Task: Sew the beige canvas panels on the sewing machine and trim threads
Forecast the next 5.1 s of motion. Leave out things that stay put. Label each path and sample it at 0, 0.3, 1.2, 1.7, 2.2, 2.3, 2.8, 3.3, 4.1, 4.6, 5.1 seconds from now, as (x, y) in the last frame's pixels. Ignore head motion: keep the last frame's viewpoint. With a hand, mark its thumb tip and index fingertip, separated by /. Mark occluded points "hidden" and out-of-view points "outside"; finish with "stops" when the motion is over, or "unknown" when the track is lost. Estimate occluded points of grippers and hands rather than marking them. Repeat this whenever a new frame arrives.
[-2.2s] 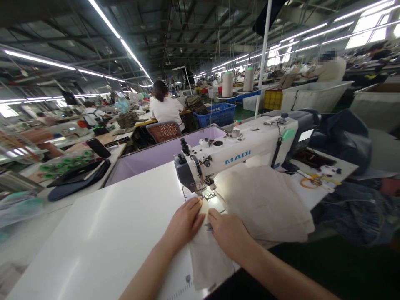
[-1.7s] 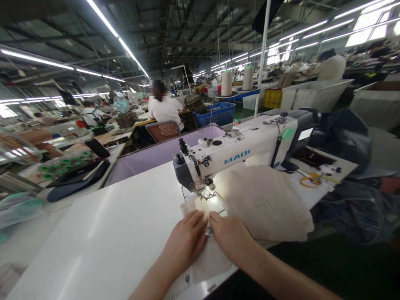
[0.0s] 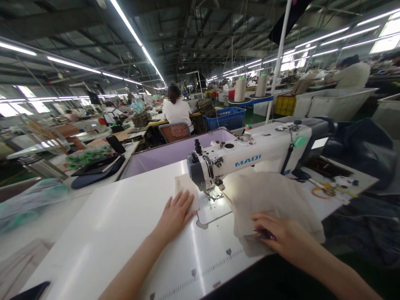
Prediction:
beige canvas panel: (186, 189) (179, 171) stops
beige canvas panel: hidden (253, 237) (191, 227) (193, 228) (196, 227) (196, 227) (196, 228) (194, 231) (197, 230) (204, 211) (202, 208)
metal thread snips: (264, 234) (256, 241) (227, 225) (221, 230) (218, 228) (218, 228) (218, 229) (218, 230) (220, 229) (216, 230) (213, 227)
left hand: (194, 212)/(194, 197) (215, 221)/(222, 206) (173, 229)/(174, 235) (176, 228)/(174, 234) (175, 227)/(173, 235) (176, 226)/(174, 234) (177, 225)/(176, 233) (171, 223)/(165, 234) (169, 227)/(171, 227) (201, 204)/(199, 196) (203, 196)/(203, 193)
right hand: (264, 235)/(254, 233) (257, 241)/(245, 243) (219, 225)/(220, 213) (221, 233)/(215, 231) (223, 233)/(217, 234) (223, 233)/(216, 234) (222, 232)/(216, 232) (223, 229)/(220, 230) (226, 230)/(220, 229) (223, 227)/(218, 227) (219, 227)/(213, 222)

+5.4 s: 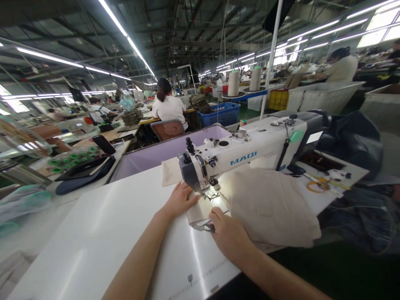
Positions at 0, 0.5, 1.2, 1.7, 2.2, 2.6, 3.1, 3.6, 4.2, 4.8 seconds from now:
beige canvas panel: (198, 208) (197, 206) (192, 198) (190, 194) (189, 193) (188, 193) (190, 192) (181, 189) (178, 226) (178, 224)
left hand: (198, 195)/(199, 191) (198, 194)/(198, 190) (203, 220)/(211, 212) (200, 207)/(207, 201) (201, 208)/(207, 199) (199, 207)/(204, 199) (200, 207)/(204, 198) (202, 211)/(206, 202) (205, 230)/(214, 218) (206, 228)/(214, 216)
right hand: (216, 227)/(211, 222) (215, 221)/(211, 220) (216, 219)/(209, 215) (215, 217)/(209, 214) (214, 223)/(209, 218) (214, 224)/(207, 214) (212, 224)/(207, 213) (212, 225)/(208, 219) (223, 231)/(214, 226) (220, 224)/(215, 225)

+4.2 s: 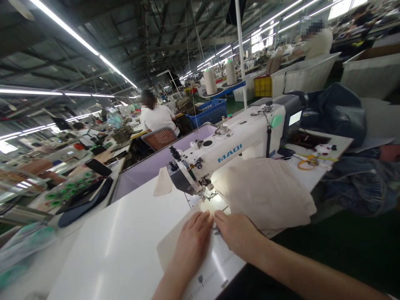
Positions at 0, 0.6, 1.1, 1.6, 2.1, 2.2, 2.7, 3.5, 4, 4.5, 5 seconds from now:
beige canvas panel: (181, 233) (180, 231) (176, 217) (176, 214) (175, 215) (175, 215) (175, 213) (191, 212) (200, 227) (182, 245) (178, 231)
metal thread snips: (216, 228) (215, 225) (208, 215) (211, 227) (211, 228) (211, 228) (212, 228) (219, 228) (226, 210) (222, 231) (216, 226)
left hand: (208, 230)/(215, 217) (209, 229)/(215, 216) (202, 211)/(206, 205) (202, 209)/(204, 201) (201, 209)/(204, 200) (201, 209)/(204, 201) (201, 209)/(204, 200) (194, 223)/(206, 214) (178, 230)/(175, 238) (203, 226)/(206, 216) (207, 215)/(208, 203)
right hand: (225, 227)/(216, 225) (222, 221)/(217, 224) (215, 212)/(212, 215) (215, 222)/(209, 214) (214, 222)/(209, 214) (215, 222)/(209, 214) (217, 223)/(209, 214) (224, 224)/(217, 223) (232, 214)/(216, 209) (227, 225)/(220, 227) (222, 221)/(216, 223)

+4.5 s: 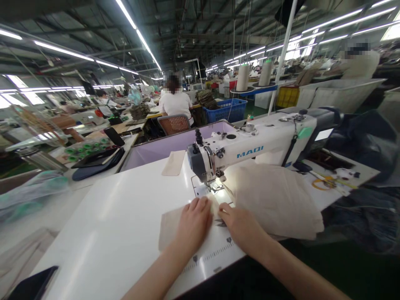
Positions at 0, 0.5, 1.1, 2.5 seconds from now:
beige canvas panel: (182, 223) (181, 210) (180, 211) (181, 190)
metal thread snips: (221, 223) (216, 217) (216, 217) (213, 206)
left hand: (204, 213)/(209, 205) (209, 204)/(213, 194) (210, 204)/(213, 194) (205, 196)/(211, 193)
right hand: (228, 218)/(220, 219) (224, 214)/(217, 214) (224, 214)/(217, 214) (219, 204)/(214, 206)

